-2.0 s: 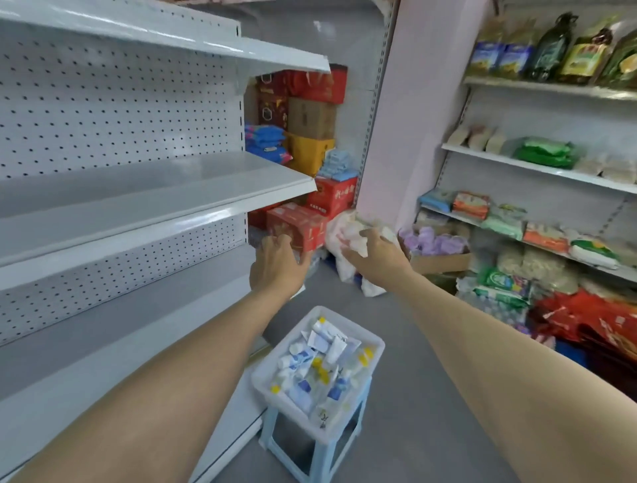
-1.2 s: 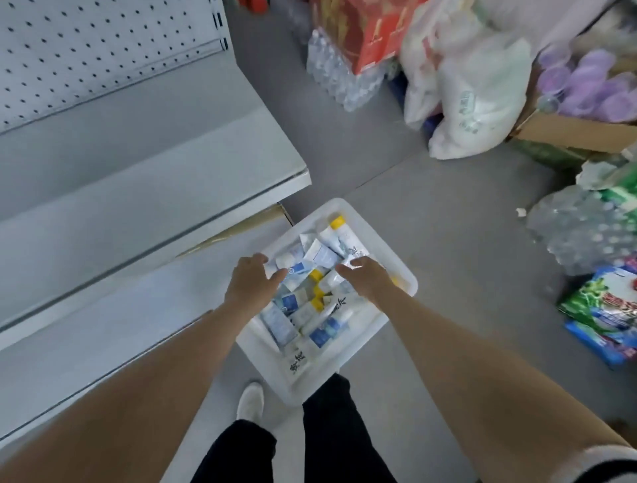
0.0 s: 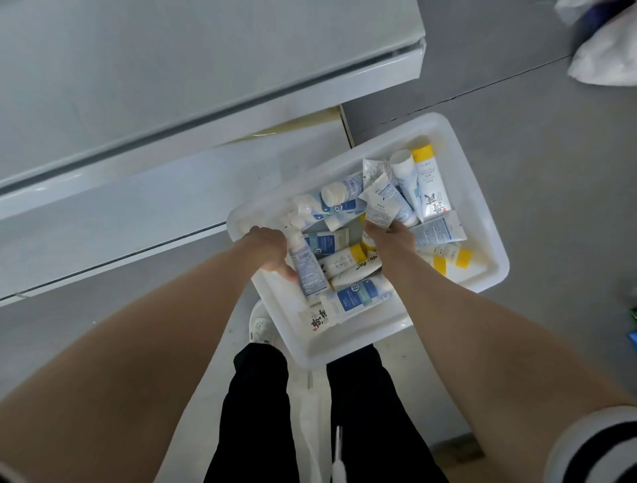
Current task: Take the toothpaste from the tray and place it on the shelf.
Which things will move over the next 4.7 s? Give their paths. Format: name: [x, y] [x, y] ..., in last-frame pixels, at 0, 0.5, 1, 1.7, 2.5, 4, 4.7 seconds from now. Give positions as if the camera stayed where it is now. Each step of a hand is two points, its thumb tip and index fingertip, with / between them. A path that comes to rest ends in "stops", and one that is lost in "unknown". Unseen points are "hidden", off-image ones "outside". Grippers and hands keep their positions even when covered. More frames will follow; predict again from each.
white toothpaste tube with yellow cap: [282, 284] [287, 297] [129, 360] hidden hidden hidden hidden
white toothpaste tube with yellow cap: [376, 235] [412, 235] [322, 351] hidden hidden hidden hidden
left hand: [304, 276]/[277, 259] [297, 281]/[266, 281] [163, 360]/[187, 334] unknown
right hand: [366, 222]/[374, 219] [389, 230]/[393, 231] [293, 343]/[297, 327] unknown

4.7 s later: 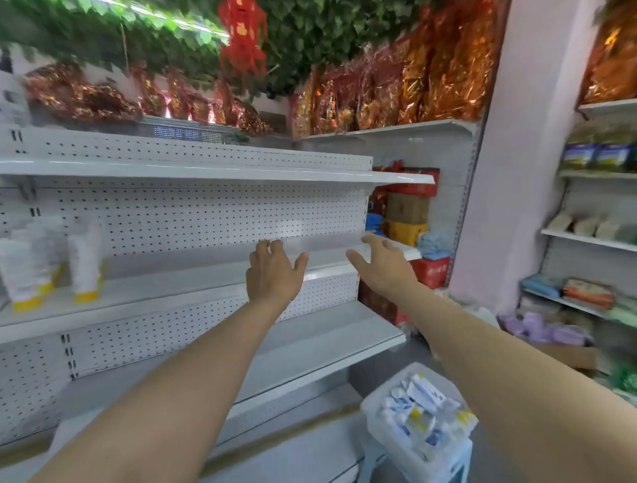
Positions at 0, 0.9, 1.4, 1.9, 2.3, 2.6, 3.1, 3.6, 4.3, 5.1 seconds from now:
white toothpaste tube with yellow cap: hidden hidden hidden [418, 403] [418, 403] [418, 403] [422, 405] [427, 412] [426, 407] [355, 331]
white toothpaste tube with yellow cap: hidden hidden [446, 424] [446, 424] [446, 425] [452, 404] [450, 393] [450, 392] [449, 390] [387, 331]
left hand: [303, 250]/[278, 240] [436, 302]/[421, 299] [432, 359]/[420, 362] [426, 393]/[414, 399] [425, 399]/[414, 406] [426, 399]/[416, 404] [431, 404]/[420, 405] [436, 407]/[424, 411] [434, 404]/[427, 420] [364, 339]/[359, 339]
right hand: [350, 249]/[364, 237] [468, 301]/[478, 302] [455, 362]/[461, 368] [445, 402]/[449, 407] [450, 421]/[456, 425] [455, 396]/[459, 407] [454, 387]/[453, 399] [455, 387]/[453, 398] [452, 382]/[451, 397] [385, 336]/[383, 340]

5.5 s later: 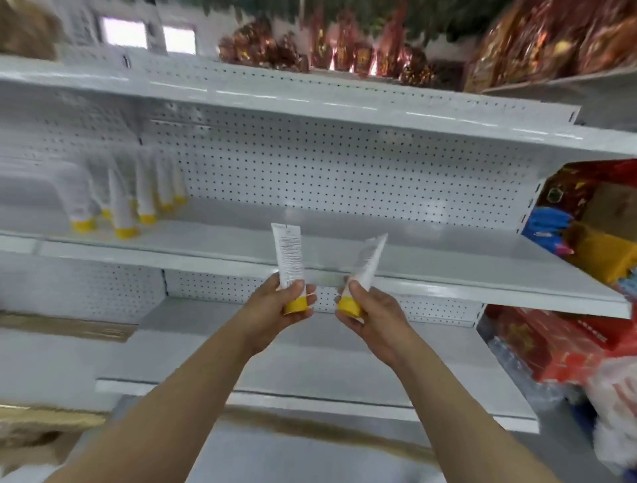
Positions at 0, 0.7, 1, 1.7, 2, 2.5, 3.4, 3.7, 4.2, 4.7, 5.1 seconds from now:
white toothpaste tube with yellow cap: [290, 267] [210, 179] [208, 179] [211, 176] [213, 176] [215, 177] [215, 177] [213, 178] [208, 176] stops
white toothpaste tube with yellow cap: [362, 274] [249, 184] [244, 184] [237, 178] [236, 179] [234, 178] [233, 177] [233, 178] [233, 173] stops
left hand: [303, 283]/[305, 276] [218, 196]/[214, 189] [212, 196]/[208, 191] [216, 191]/[209, 186] [217, 191]/[210, 187] [217, 191]/[212, 186] [216, 193]/[212, 186] [216, 193]/[211, 187] [224, 195]/[208, 191] [265, 171]/[246, 170] [334, 245]/[313, 231]
right hand: [350, 284]/[341, 287] [244, 201]/[252, 195] [239, 200]/[250, 194] [240, 194]/[246, 190] [238, 194]/[248, 189] [238, 193]/[246, 189] [238, 194]/[245, 189] [238, 194]/[245, 191] [244, 193]/[263, 185] [302, 174]/[324, 174] [384, 243]/[419, 244]

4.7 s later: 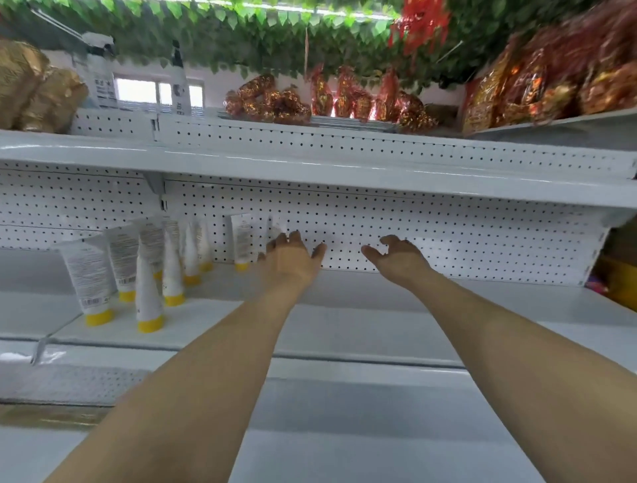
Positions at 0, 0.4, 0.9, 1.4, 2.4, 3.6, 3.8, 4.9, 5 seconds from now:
white toothpaste tube with yellow cap: hidden hidden hidden hidden outside outside outside [288, 355] [265, 306]
white toothpaste tube with yellow cap: hidden hidden hidden hidden outside outside outside [370, 364] [337, 316]
left hand: [322, 243]/[295, 239] [454, 359]/[403, 327] outside outside outside outside outside [300, 355]/[302, 359] [279, 309]/[285, 315]
right hand: [363, 244]/[383, 239] [530, 358]/[560, 348] outside outside outside outside outside [348, 360]/[331, 353] [325, 319]/[312, 317]

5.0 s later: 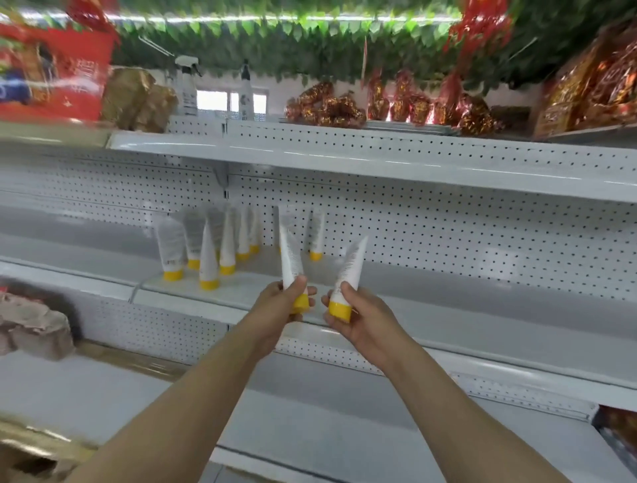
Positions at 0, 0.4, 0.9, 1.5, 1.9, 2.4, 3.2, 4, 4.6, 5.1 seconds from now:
white toothpaste tube with yellow cap: [293, 269] [286, 237] [277, 232] [278, 233] [278, 232] [277, 232] [276, 237] stops
white toothpaste tube with yellow cap: [347, 280] [331, 244] [322, 245] [317, 243] stops
left hand: [304, 275]/[310, 282] [292, 249]/[287, 246] [283, 252]/[280, 248] [280, 252]/[273, 248] [278, 253]/[272, 249] [273, 256]/[270, 247] [366, 274]/[344, 260] outside outside outside
right hand: [341, 286]/[332, 286] [318, 253]/[321, 248] [311, 254]/[318, 246] [306, 252]/[317, 251] [308, 254]/[318, 252] [305, 255]/[315, 251] [418, 282]/[454, 270] outside outside outside

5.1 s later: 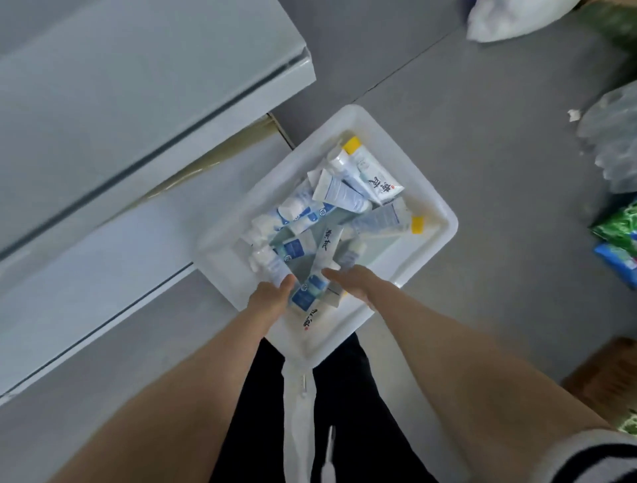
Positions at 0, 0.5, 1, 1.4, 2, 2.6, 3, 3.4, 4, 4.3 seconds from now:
white toothpaste tube with yellow cap: hidden hidden [310, 311] [304, 305] [288, 293] [192, 342] outside hidden hidden hidden
white toothpaste tube with yellow cap: [318, 310] [318, 307] [334, 298] [339, 238] [335, 246] [301, 280] [216, 408] hidden hidden hidden
left hand: [289, 275]/[273, 290] [284, 262]/[288, 268] [279, 256]/[287, 267] [284, 251]/[281, 273] [297, 270]/[286, 262] [252, 314]/[230, 265] [62, 466]/[125, 446] unknown
right hand: [325, 270]/[343, 278] [310, 275]/[331, 288] [339, 285]/[342, 290] [356, 234]/[346, 253] [346, 247]/[337, 265] [304, 307]/[285, 306] [205, 480]/[190, 428] unknown

